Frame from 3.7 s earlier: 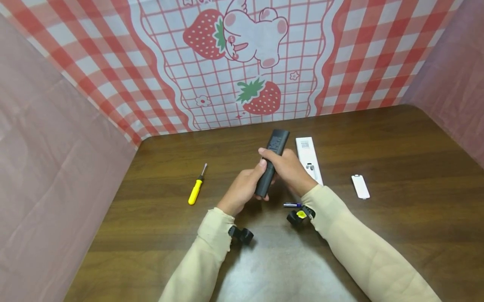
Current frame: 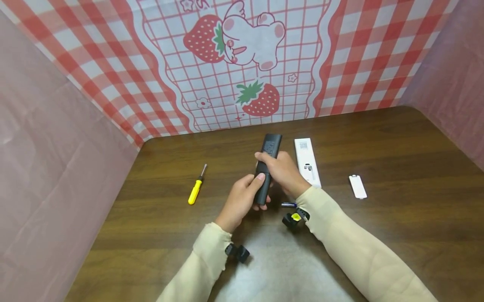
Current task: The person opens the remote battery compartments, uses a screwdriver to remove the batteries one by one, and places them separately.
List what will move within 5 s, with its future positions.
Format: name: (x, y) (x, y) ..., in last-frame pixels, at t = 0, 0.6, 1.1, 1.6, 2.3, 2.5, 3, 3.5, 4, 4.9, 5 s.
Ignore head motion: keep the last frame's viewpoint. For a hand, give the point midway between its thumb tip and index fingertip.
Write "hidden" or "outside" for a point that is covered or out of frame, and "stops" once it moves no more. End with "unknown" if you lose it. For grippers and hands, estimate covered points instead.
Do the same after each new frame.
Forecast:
black battery cover: (262, 192) (258, 187) (259, 187) (259, 186) (257, 188) (257, 189) (254, 193) (250, 197) (246, 198) (241, 203) (240, 204)
left hand: (271, 178) (266, 178) (268, 181) (266, 182) (263, 185) (263, 185) (261, 189) (258, 193) (254, 195) (248, 201) (248, 202)

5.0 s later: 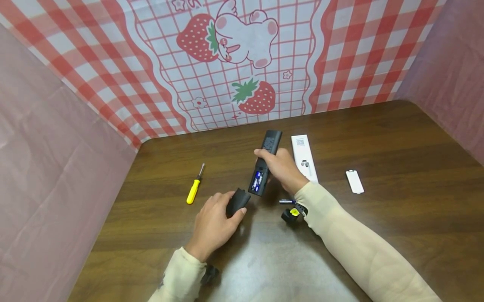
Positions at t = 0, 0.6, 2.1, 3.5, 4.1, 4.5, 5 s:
black battery cover: (237, 202) (240, 208) (244, 212) stops
left hand: (245, 200) (246, 208) (249, 208) (228, 196) (219, 190) (212, 187) (201, 185)

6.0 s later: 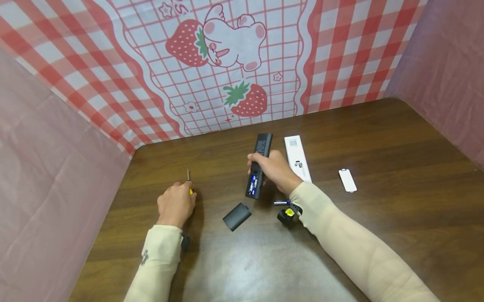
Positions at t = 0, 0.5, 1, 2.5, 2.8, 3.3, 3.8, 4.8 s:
yellow-handled screwdriver: (190, 189) (190, 188) (191, 187) (195, 183) (194, 181) (197, 181) (200, 181) (214, 188)
left hand: (199, 190) (198, 191) (193, 190) (200, 185) (201, 183) (207, 178) (211, 178) (225, 187)

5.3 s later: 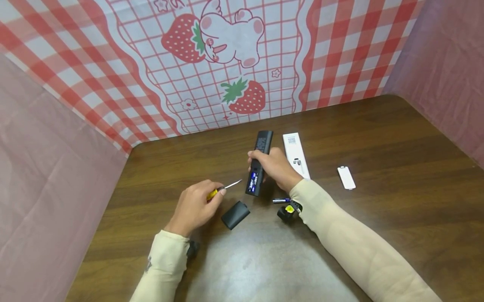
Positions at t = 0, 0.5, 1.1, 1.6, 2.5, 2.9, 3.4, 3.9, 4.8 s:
yellow-handled screwdriver: (217, 191) (220, 196) (224, 199) (226, 198) (231, 201) (233, 201) (235, 202) (236, 202) (238, 198)
left hand: (230, 190) (233, 194) (238, 198) (241, 197) (245, 200) stops

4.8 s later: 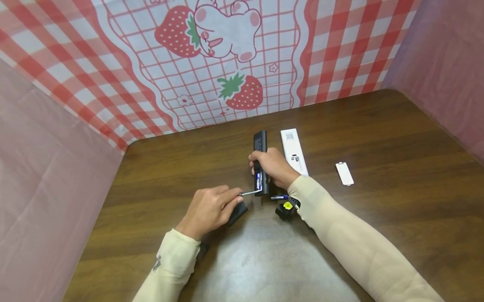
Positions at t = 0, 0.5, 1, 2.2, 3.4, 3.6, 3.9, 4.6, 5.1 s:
yellow-handled screwdriver: (235, 196) (235, 195) (236, 195) (235, 194) (227, 191) (227, 191) (228, 190) (230, 192) (231, 194)
blue and silver battery: (259, 181) (260, 180) (261, 179) (261, 178) (257, 177) (256, 177) (256, 176) (251, 191) hidden
left hand: (246, 196) (246, 196) (246, 195) (245, 194) (238, 191) (238, 191) (239, 190) (241, 193) (243, 194)

